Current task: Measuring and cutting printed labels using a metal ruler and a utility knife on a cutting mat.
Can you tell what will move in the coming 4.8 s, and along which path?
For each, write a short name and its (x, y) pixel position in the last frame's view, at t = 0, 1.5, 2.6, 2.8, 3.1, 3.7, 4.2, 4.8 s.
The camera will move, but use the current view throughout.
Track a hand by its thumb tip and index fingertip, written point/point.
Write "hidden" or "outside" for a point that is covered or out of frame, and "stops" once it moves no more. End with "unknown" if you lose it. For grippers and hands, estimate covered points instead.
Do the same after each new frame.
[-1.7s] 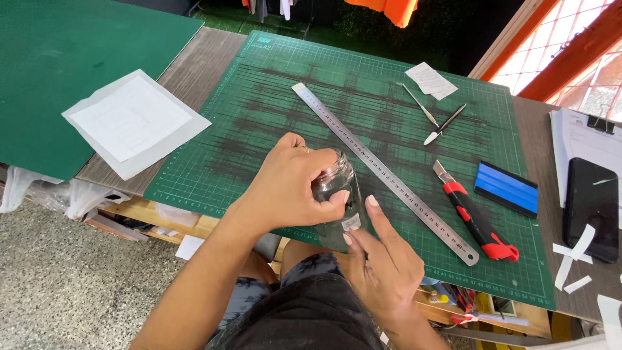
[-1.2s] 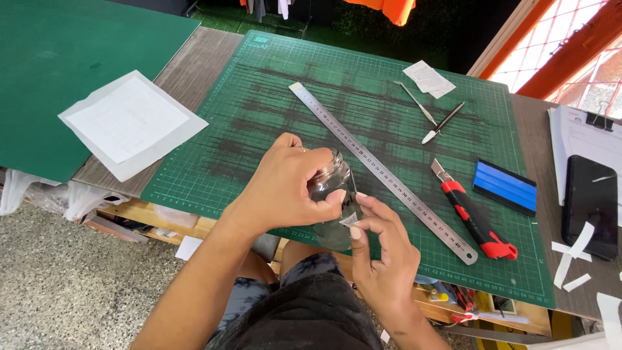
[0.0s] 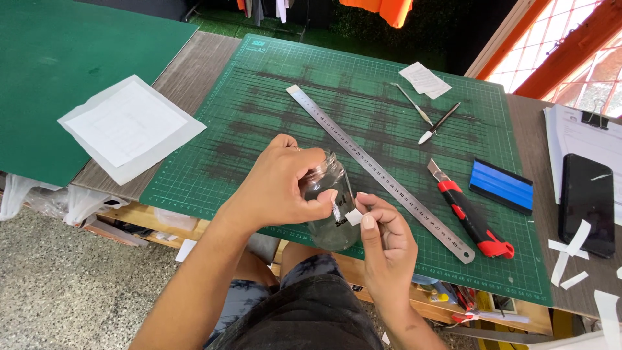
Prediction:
glass jar with black lettering: (330, 204) (343, 210) (336, 213) (334, 213) (335, 213) (340, 211) (340, 210) (348, 223)
piece of white tape: (353, 217) outside (543, 243) (575, 259) (524, 265) (501, 257) (566, 273) (579, 280)
short white paper strip: (574, 280) (574, 280) (493, 242) (476, 251) (476, 251) (497, 259) (564, 261) (573, 269)
left hand: (328, 196)/(300, 184) (331, 202)/(306, 191) (331, 200)/(307, 189) (332, 203)/(311, 192) (333, 201)/(309, 189) (334, 203)/(312, 191) (335, 201)/(314, 190) (350, 216)/(328, 201)
right hand: (368, 218)/(363, 221) outside (562, 272)/(543, 244) (587, 272)/(587, 249) (531, 264)/(534, 252) (517, 252)/(501, 246) (585, 273)/(600, 262) (375, 231)/(381, 148)

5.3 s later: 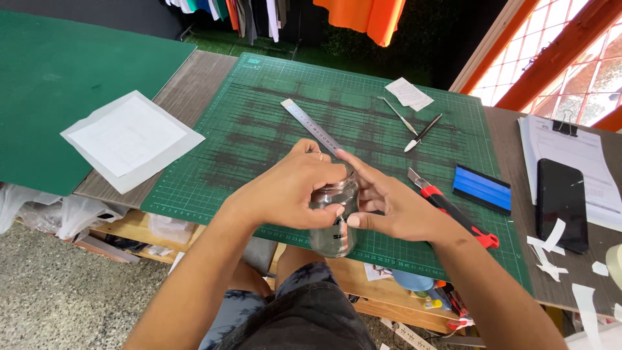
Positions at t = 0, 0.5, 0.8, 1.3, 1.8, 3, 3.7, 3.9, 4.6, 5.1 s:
glass jar with black lettering: (333, 211) (334, 208) (333, 209) (333, 209) (453, 127) (482, 98) stops
metal ruler: (326, 139) (326, 139) (326, 139) (326, 139) (326, 139) (326, 139) (326, 139) (326, 139) (346, 163) (371, 180)
white printed label sheet: (131, 140) (131, 140) (131, 140) (131, 140) (131, 140) (131, 140) (117, 143) (132, 167) (117, 106) (257, 141)
left hand: (336, 209)/(321, 198) (335, 200)/(319, 191) (334, 201)/(319, 191) (335, 204)/(323, 193) (323, 195)/(317, 162) (318, 178)/(309, 178) (151, 198)/(132, 182) (123, 221)/(130, 203) (28, 115)/(19, 101) (204, 121)/(207, 114)
right hand: (348, 223)/(338, 153) (346, 216)/(342, 151) (345, 217)/(341, 150) (345, 204)/(340, 153) (452, 125)/(469, 96) (385, 242)/(383, 214) (365, 224)/(383, 192) (365, 221)/(387, 190) (376, 233)/(394, 207) (425, 277)/(424, 254)

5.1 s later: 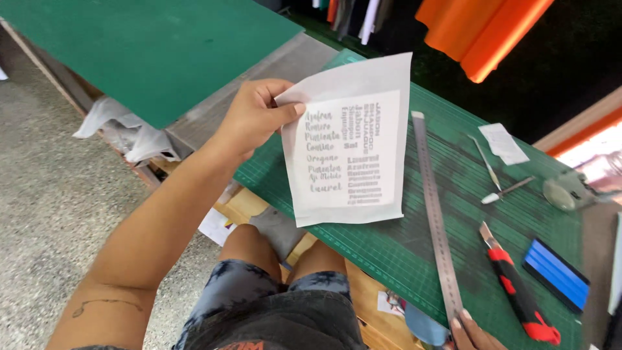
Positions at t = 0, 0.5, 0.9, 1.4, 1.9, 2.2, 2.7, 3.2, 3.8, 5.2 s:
metal ruler: (436, 222) (475, 266) (480, 217) (389, 204) stops
red and black utility knife: (515, 288) (515, 288) (515, 288) (515, 288) (515, 288) (515, 288) (515, 288) (515, 288) (515, 288) (526, 250)
white printed label sheet: (348, 146) (383, 177) (398, 188) (395, 191) stops
left hand: (302, 109)/(307, 103) (353, 133)/(353, 135) (375, 140)/(383, 127) (377, 164)/(373, 166) (381, 190)/(387, 168) (383, 190)/(388, 167) (383, 190)/(388, 167) (383, 188)/(395, 177) (385, 213)/(389, 164) (384, 225)/(393, 163)
right hand: (449, 339)/(457, 316) outside/(501, 345) outside/(463, 330) (369, 296)/(372, 282) (361, 310)/(373, 279) (360, 307)/(374, 279) (359, 304)/(374, 279) (358, 302)/(375, 281) (358, 302)/(374, 281) (511, 267)/(526, 244)

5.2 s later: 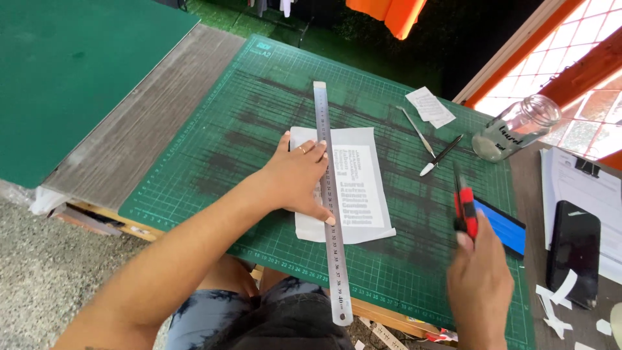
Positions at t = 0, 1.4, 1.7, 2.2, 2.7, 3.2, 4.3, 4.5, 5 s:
red and black utility knife: (467, 220) (333, 164) (338, 195) (359, 284) (417, 301) (448, 240) stops
white printed label sheet: (340, 185) (340, 185) (340, 185) (340, 185) (340, 185) (340, 185) (305, 186) (309, 184) (311, 183)
left hand: (333, 225)/(329, 155) (331, 233)/(324, 157) (332, 233)/(323, 156) (335, 232)/(326, 155) (333, 231)/(325, 153) (297, 141)/(301, 124) (272, 170)/(297, 172) (289, 191)/(299, 189) (289, 189)/(303, 193)
right hand: (458, 237)/(467, 209) (336, 182)/(334, 158) (343, 228)/(341, 195) (363, 335)/(363, 274) (418, 332)/(425, 276) (409, 248)/(402, 220) (346, 322)/(347, 269) (360, 277)/(374, 238) (541, 231)/(582, 252)

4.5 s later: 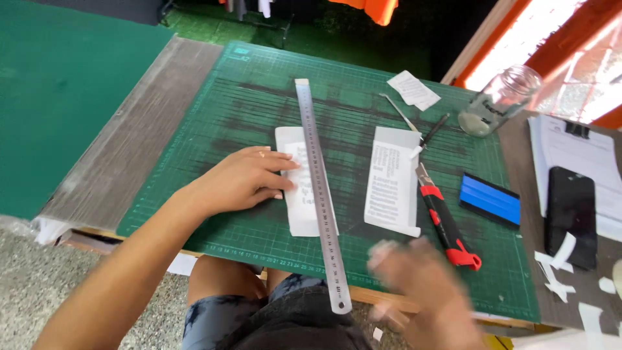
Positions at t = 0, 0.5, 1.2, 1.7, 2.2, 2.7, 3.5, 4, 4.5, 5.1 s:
metal ruler: (321, 195) (321, 195) (321, 195) (396, 198) (390, 205) (384, 212) (300, 226) (296, 223) stops
white printed label sheet: (302, 182) (304, 181) (301, 177) (314, 172) (286, 136) (293, 185) (284, 185) stops
left hand: (282, 192)/(292, 188) (282, 189)/(296, 192) (284, 180)/(290, 183) (292, 155)/(302, 166) (264, 158)/(269, 162) (290, 168)/(305, 155) (282, 170)/(283, 166) (280, 168)/(288, 148) (275, 166)/(288, 150) (295, 173)/(292, 160)
right hand: (359, 266)/(369, 227) (539, 200)/(582, 216) (355, 295)/(331, 267) (443, 339)/(437, 299) unknown

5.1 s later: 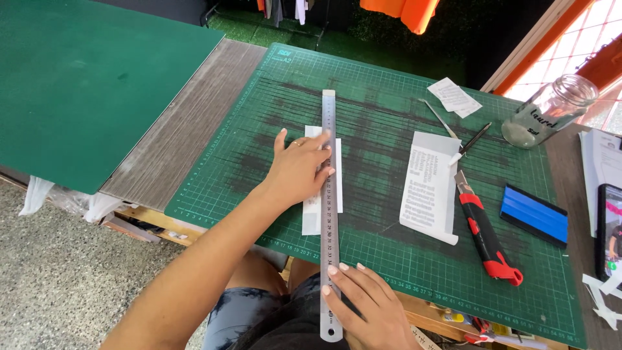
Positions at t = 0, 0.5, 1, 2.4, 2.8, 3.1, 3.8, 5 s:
red and black utility knife: (482, 230) (482, 230) (500, 199) (339, 188) (347, 242) (373, 267) (392, 194) (392, 194)
left hand: (330, 171)/(327, 159) (332, 220)/(330, 149) (330, 228)/(330, 147) (332, 233)/(333, 146) (335, 233)/(332, 145) (335, 229)/(332, 143) (331, 207)/(325, 135) (302, 140)/(306, 131)
right hand: (335, 303)/(324, 288) (382, 303)/(362, 277) (480, 230)/(501, 197) (338, 216)/(342, 183) (343, 284)/(353, 237) (382, 300)/(384, 248) (333, 263)/(341, 220) unknown

